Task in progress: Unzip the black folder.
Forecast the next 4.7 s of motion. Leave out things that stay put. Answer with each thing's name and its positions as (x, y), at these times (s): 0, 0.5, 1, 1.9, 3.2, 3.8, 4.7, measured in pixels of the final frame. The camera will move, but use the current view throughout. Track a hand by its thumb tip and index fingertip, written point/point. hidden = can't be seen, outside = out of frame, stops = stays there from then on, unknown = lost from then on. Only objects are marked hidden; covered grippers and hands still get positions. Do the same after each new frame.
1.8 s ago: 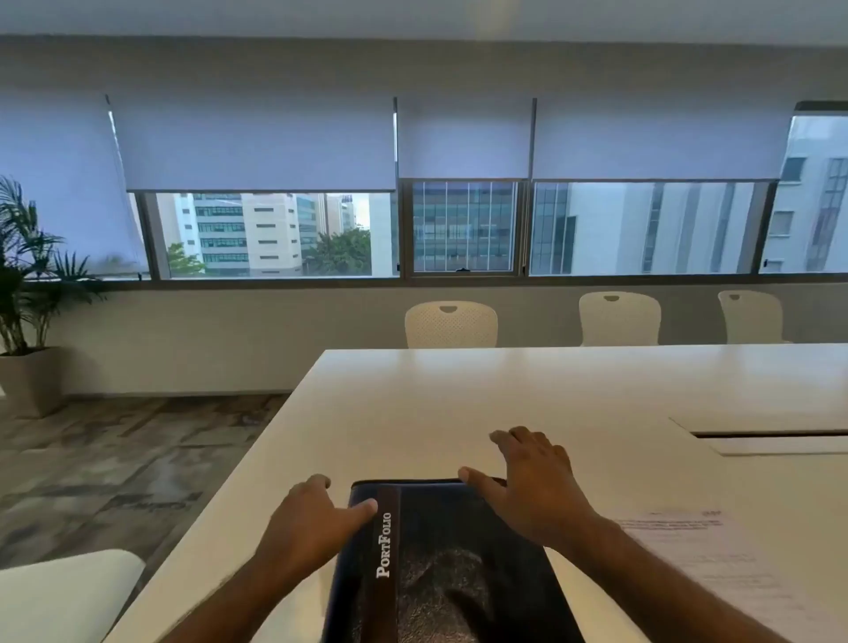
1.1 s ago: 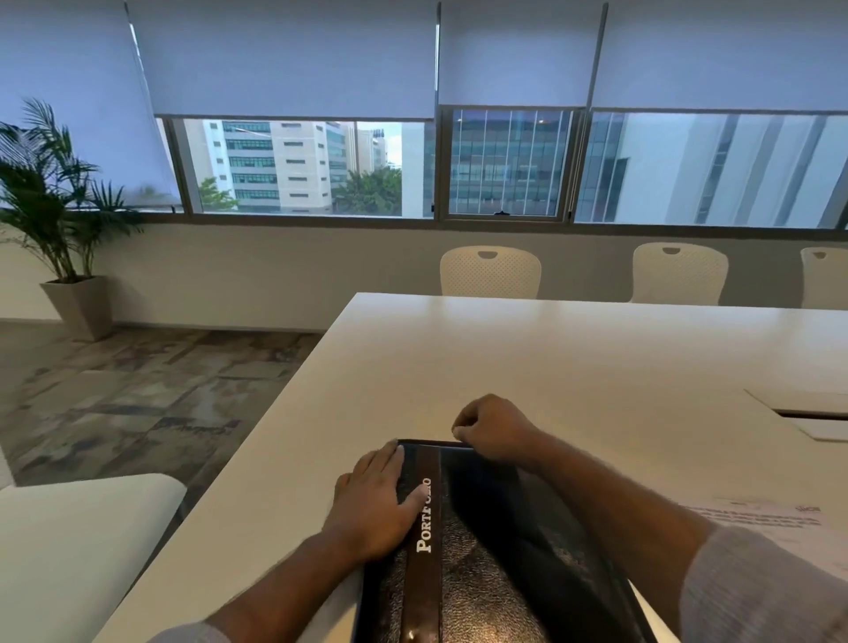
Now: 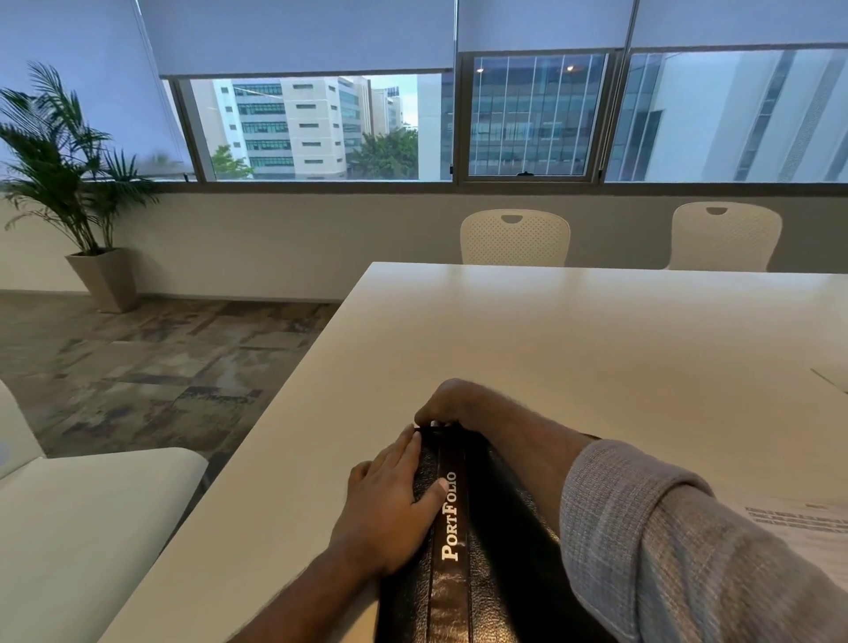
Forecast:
left hand: (442, 471)/(419, 419) (444, 471)/(424, 419) (447, 473)/(429, 423) (426, 425)/(430, 421) (427, 424)/(430, 423) (426, 428)/(427, 433) (434, 432)/(430, 431)
right hand: (420, 423)/(434, 430) (431, 423)/(438, 422) (444, 417)/(451, 415) (441, 419)/(446, 419) (433, 415)/(445, 413) (462, 425)/(464, 423) (513, 430)/(528, 426)

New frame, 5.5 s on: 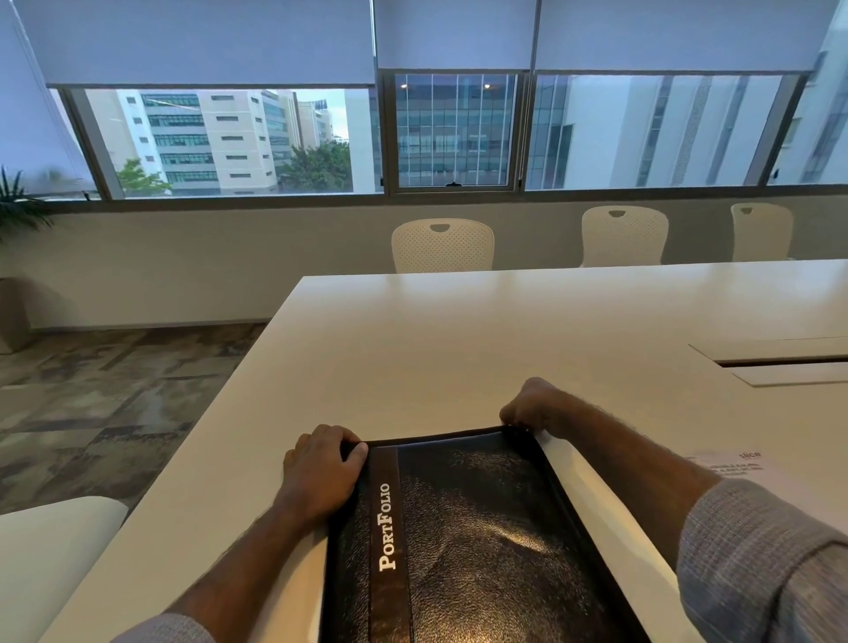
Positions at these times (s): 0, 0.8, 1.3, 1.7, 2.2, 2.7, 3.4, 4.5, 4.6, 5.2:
black zippered portfolio folder: (464, 557) (463, 556) (462, 556) (467, 560) (473, 567) (477, 604) outside outside outside outside
left hand: (363, 439)/(360, 441) (363, 440)/(361, 444) (363, 441)/(360, 445) (363, 438)/(358, 443) (366, 440)/(355, 435) (478, 597)/(434, 497) (478, 602)/(435, 501) (483, 609)/(427, 510) outside/(440, 543) outside
right hand: (504, 421)/(512, 419) (538, 436)/(542, 444) (541, 445)/(534, 444) (554, 454)/(545, 455) (572, 481)/(565, 484) (580, 499)/(573, 506) outside/(648, 642) outside outside outside

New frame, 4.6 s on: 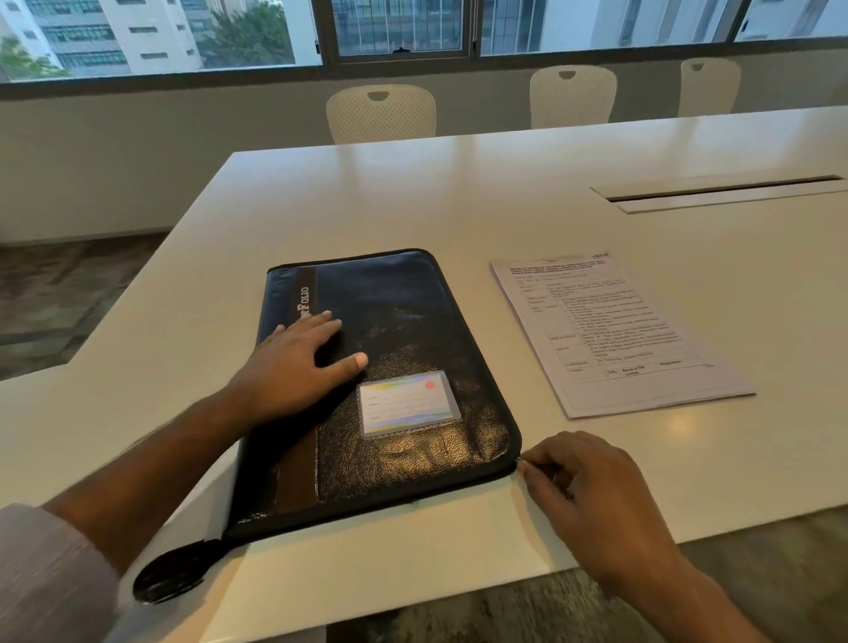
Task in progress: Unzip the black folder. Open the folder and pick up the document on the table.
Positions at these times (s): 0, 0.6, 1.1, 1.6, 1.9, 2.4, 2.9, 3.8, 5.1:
black zippered portfolio folder: (372, 373) (374, 371) (374, 372) (374, 373) (374, 374) (375, 374) (374, 374) (393, 368) (278, 364)
left hand: (368, 352)/(341, 313) (324, 442)/(305, 367) (285, 420)/(297, 369) (296, 421)/(299, 373) (296, 415)/(298, 373) (300, 413)/(298, 371) (294, 416)/(298, 370) (321, 401)/(321, 360) (144, 346)/(127, 336)
right hand: (517, 469)/(517, 476) (453, 506)/(462, 523) (328, 529)/(346, 554) (265, 552)/(280, 570) (251, 559)/(265, 576) (230, 567)/(244, 581) (218, 572)/(238, 555) (467, 387)/(502, 380) (320, 386)/(333, 331)

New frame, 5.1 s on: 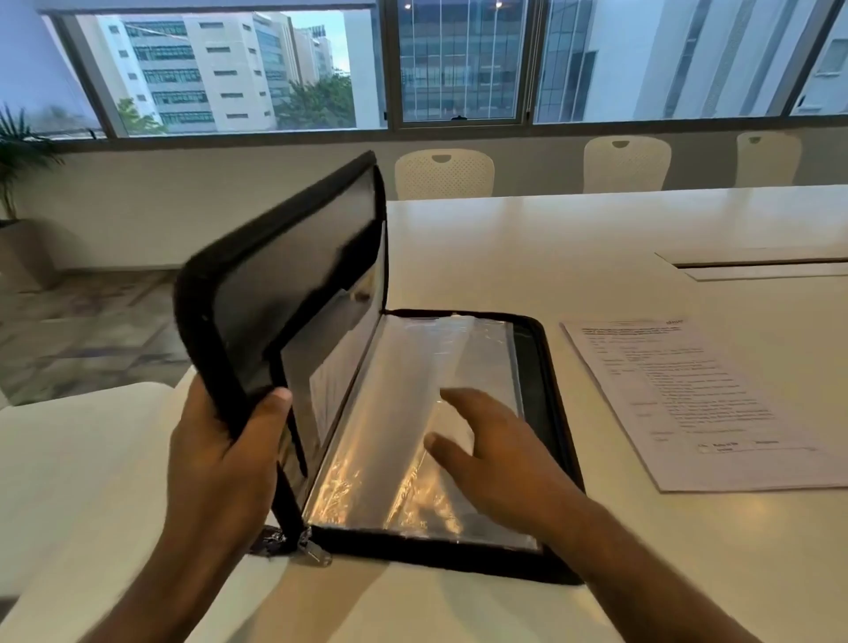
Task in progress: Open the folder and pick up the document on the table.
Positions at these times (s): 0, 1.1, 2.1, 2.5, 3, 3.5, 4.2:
black zippered portfolio folder: (371, 404) (359, 424) (361, 424) (362, 414) stops
printed paper document: (689, 396) (689, 396) (689, 396) (689, 396) (689, 396) (690, 403) (681, 369)
left hand: (290, 381)/(276, 371) (217, 495)/(182, 478) (274, 482)/(237, 437) (463, 425)/(445, 375) (617, 383)/(595, 379) (659, 368)/(637, 359) (625, 363)/(618, 344)
right hand: (425, 432)/(433, 379) (499, 465)/(495, 396) (503, 464)/(497, 394) (568, 398)/(561, 381) (696, 387)/(723, 372) (695, 387)/(743, 372) (689, 366)/(738, 370)

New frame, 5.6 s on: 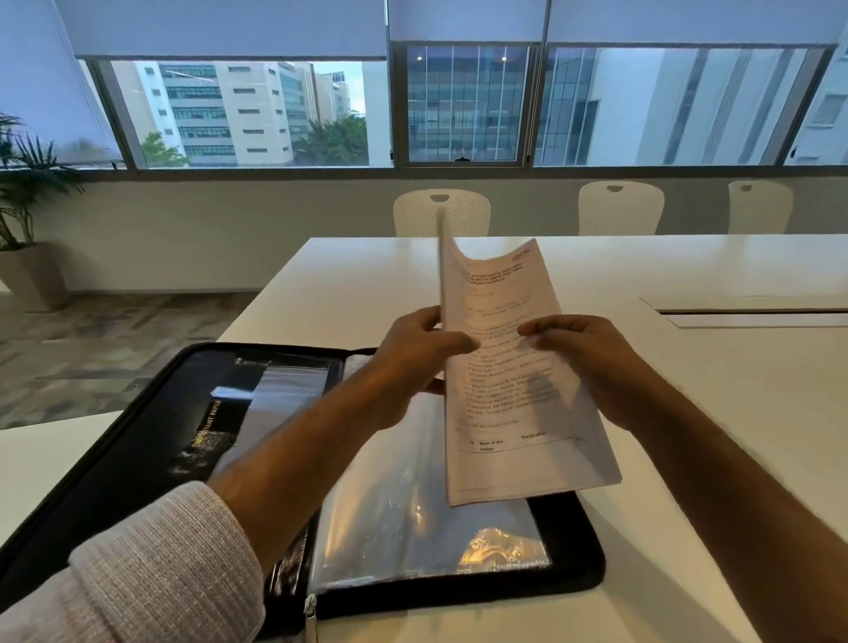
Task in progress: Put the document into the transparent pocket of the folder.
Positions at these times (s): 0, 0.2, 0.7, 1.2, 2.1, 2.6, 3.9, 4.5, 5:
printed paper document: (514, 365) (514, 354) (500, 357) (476, 369) (507, 300) (466, 296) (442, 301) (437, 281) (469, 265)
left hand: (476, 340)/(472, 317) (524, 351)/(497, 308) (492, 334)/(491, 309) (409, 380)/(399, 357) (400, 365)/(394, 354) (384, 276)/(403, 307) (393, 302)/(380, 333) (442, 259)/(436, 263) (401, 331)/(400, 327)
right hand: (529, 341)/(517, 336) (503, 295)/(495, 316) (493, 307)/(492, 312) (502, 333)/(500, 338) (543, 321)/(538, 293) (508, 301)/(506, 278) (463, 267)/(457, 261) (424, 235)/(436, 251) (477, 235)/(488, 233)

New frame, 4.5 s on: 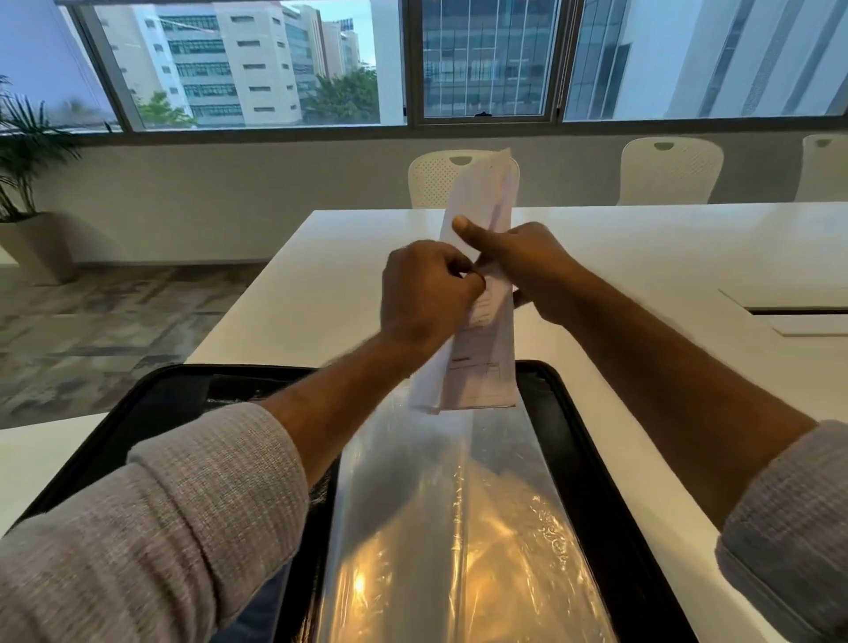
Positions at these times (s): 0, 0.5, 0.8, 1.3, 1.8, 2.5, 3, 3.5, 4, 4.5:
printed paper document: (477, 292) (518, 262) (519, 262) (497, 237) (454, 243) (442, 288) (453, 299) (464, 305) (466, 307) (462, 296)
left hand: (485, 259)/(473, 262) (424, 351)/(422, 344) (427, 395)/(420, 383) (429, 362)/(432, 356) (438, 341)/(442, 334) (441, 332)/(427, 333) (395, 346)/(398, 335) (394, 359)/(401, 344) (382, 366)/(383, 353) (373, 388)/(375, 387)
right hand: (458, 224)/(473, 243) (530, 218)/(544, 215) (538, 223)/(555, 222) (515, 195)/(526, 190) (459, 218)/(471, 215) (433, 253)/(446, 245) (480, 264)/(481, 219) (514, 317)/(502, 297) (519, 325)/(507, 302) (516, 315)/(506, 295)

